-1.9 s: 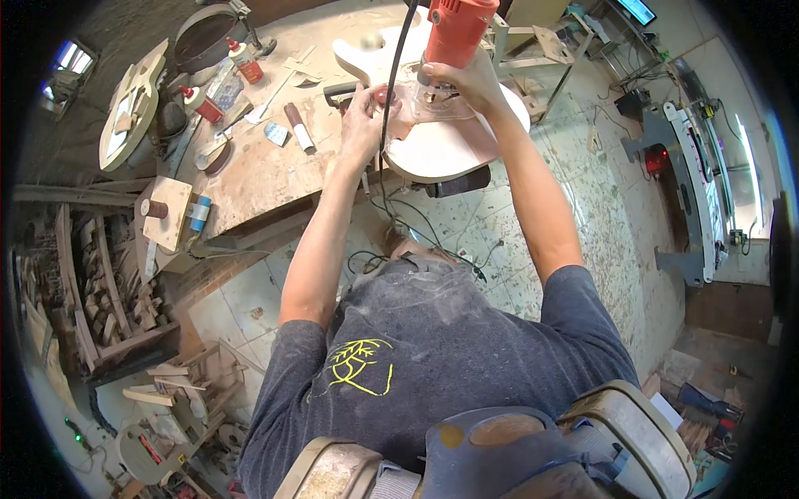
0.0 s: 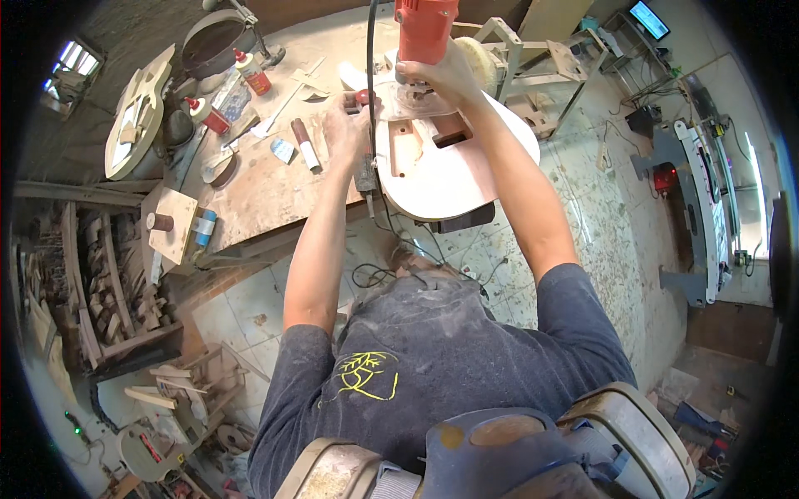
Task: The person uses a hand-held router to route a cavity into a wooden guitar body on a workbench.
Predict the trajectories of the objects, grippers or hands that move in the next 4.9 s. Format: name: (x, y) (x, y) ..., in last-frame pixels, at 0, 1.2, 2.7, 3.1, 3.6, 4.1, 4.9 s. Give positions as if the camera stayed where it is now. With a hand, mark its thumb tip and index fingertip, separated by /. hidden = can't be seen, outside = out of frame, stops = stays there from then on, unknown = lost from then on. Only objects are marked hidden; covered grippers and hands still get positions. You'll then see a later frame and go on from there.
orange hand-held router with clear base: (422, 42) (428, 51) (426, 50) (428, 54) (439, 61) (470, 65) (485, 59)
left hand: (377, 104)/(363, 98) (377, 113)/(366, 106) (372, 114)/(363, 104) (377, 113)/(365, 107) (383, 118)/(370, 112) (405, 118)/(394, 105) (426, 109)/(410, 90)
right hand: (401, 66)/(408, 50) (407, 72)/(414, 58) (402, 72)/(410, 58) (403, 75)/(409, 62) (414, 85)/(418, 70) (444, 86)/(452, 68) (460, 74)/(467, 60)

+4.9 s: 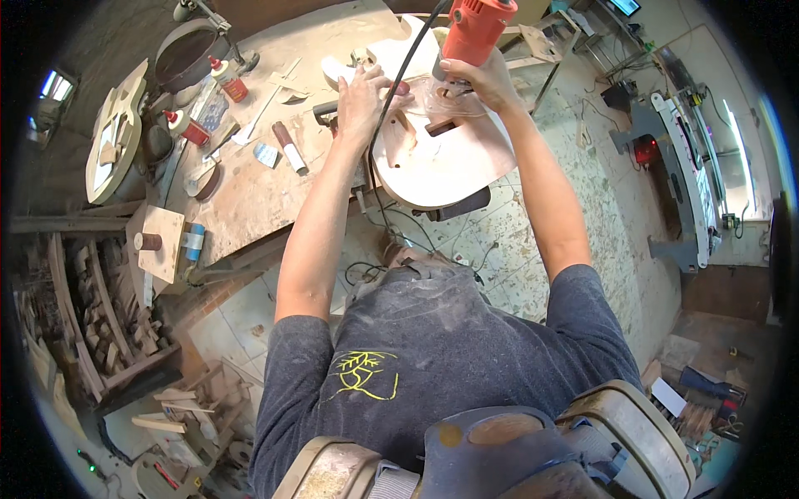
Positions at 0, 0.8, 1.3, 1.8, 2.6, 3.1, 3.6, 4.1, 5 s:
orange hand-held router with clear base: (467, 46) (458, 40) (454, 36) (447, 33) (442, 29) (437, 29) (431, 30) (427, 31) (413, 31)
left hand: (411, 100)/(393, 82) (399, 91)/(391, 87) (396, 88)/(389, 84) (392, 85)/(387, 79) (389, 79)/(380, 72) (385, 79)/(372, 74) (376, 82)/(366, 74) (374, 85)/(362, 75) (365, 89)/(352, 86)
right hand: (445, 63)/(450, 48) (437, 57)/(443, 44) (432, 56)/(436, 40) (426, 49)/(431, 37) (421, 44)/(425, 36) (417, 45)/(422, 34) (410, 47)/(416, 36) (404, 48)/(412, 32) (390, 50)/(397, 41)

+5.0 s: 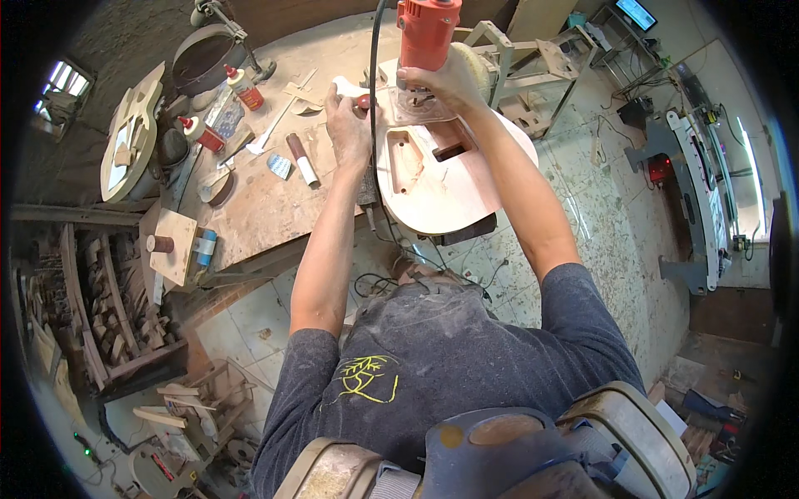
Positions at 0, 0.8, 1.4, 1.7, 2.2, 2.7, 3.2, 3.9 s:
left hand: (376, 108)/(363, 104) (366, 112)/(356, 108) (362, 113)/(352, 106) (360, 114)/(351, 108) (362, 115)/(352, 114) (364, 118)/(354, 117) (366, 122)/(358, 119) (369, 125)/(359, 123)
right hand: (399, 71)/(407, 61) (388, 77)/(397, 56) (385, 78)/(394, 51) (386, 79)/(393, 53) (387, 81)/(395, 53) (389, 84)/(396, 59) (392, 88)/(397, 66) (395, 93)/(402, 71)

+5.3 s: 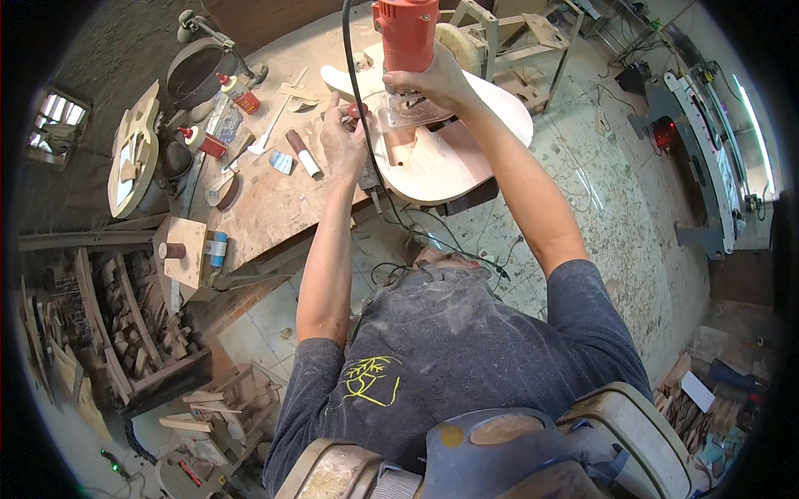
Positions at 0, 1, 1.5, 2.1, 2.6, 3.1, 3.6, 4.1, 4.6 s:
orange hand-held router with clear base: (407, 51) (415, 56) (418, 58) (423, 62) (427, 66) (428, 69) (432, 71) (437, 75) (440, 77)
left hand: (364, 116)/(357, 114) (373, 119)/(362, 119) (374, 122)/(365, 124) (376, 127)/(368, 125) unknown
right hand: (388, 77)/(392, 61) (394, 85)/(397, 63) (396, 87)/(401, 66) (401, 92)/(405, 70) (404, 94)/(409, 72) (408, 98)/(413, 72) (410, 100)/(418, 73) (415, 104)/(419, 82) (418, 108)/(422, 83)

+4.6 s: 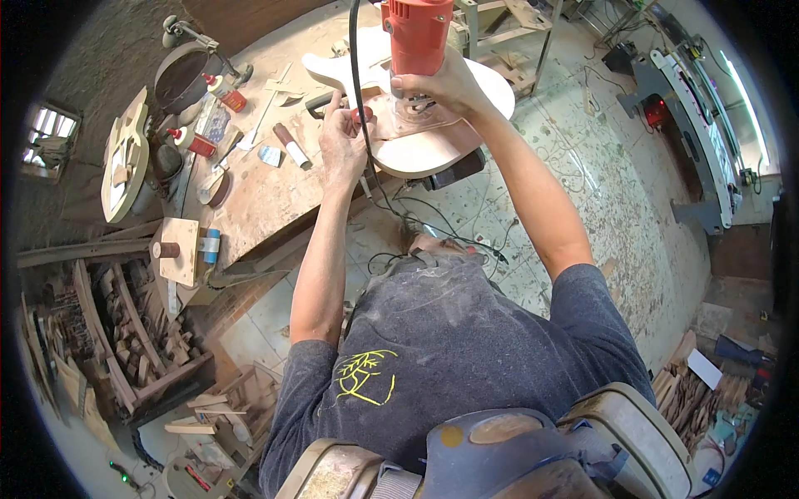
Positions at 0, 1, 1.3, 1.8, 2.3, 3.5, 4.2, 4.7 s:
orange hand-held router with clear base: (417, 55) (424, 53) (428, 53) (434, 51) (439, 47) (456, 43) stops
left hand: (371, 121)/(365, 121) (378, 118)/(368, 113) (380, 115)/(371, 112) (382, 115)/(373, 110) (385, 114)/(375, 105) (397, 105)/(388, 95) stops
right hand: (395, 83)/(399, 61) (401, 81)/(406, 57) (403, 79)/(410, 54) (408, 76)/(417, 54) (414, 70)/(422, 54) (431, 63)/(440, 42) (437, 60)/(443, 45) (438, 61)/(443, 43)

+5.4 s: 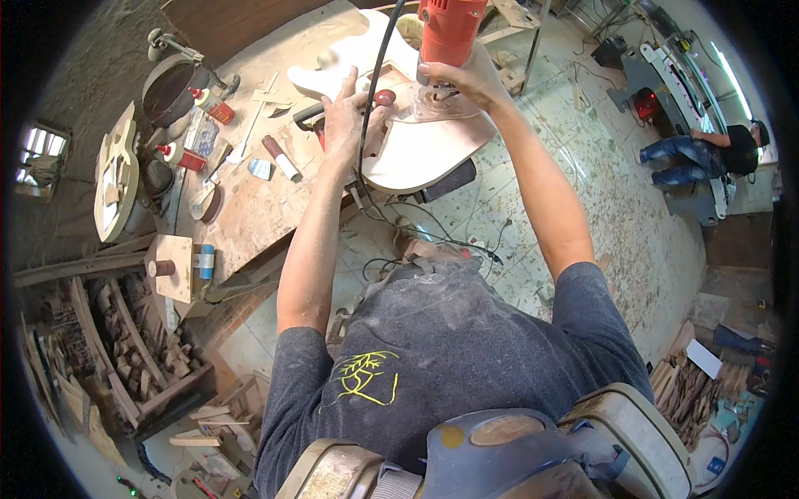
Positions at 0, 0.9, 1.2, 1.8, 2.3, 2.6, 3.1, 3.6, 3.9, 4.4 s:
orange hand-held router with clear base: (446, 46) (443, 44) (436, 42) (426, 36) (422, 32) (420, 30) (415, 29) (410, 25) (408, 23) (402, 21)
left hand: (386, 110)/(381, 102) (384, 109)/(380, 101) (379, 109)/(377, 100) (370, 105)/(373, 95) (371, 99)/(370, 90) (371, 94)/(370, 88) (369, 89)/(365, 87) (366, 86)/(364, 83) (366, 85)/(361, 83) (360, 83)/(356, 81)
right hand: (422, 68)/(430, 50) (419, 68)/(424, 50) (414, 62)/(419, 45) (405, 57)/(410, 39) (399, 55)/(404, 33) (397, 53)/(403, 33) (394, 49)/(400, 35) (390, 45)/(396, 32) (388, 47)/(391, 30) (383, 41)/(389, 31)

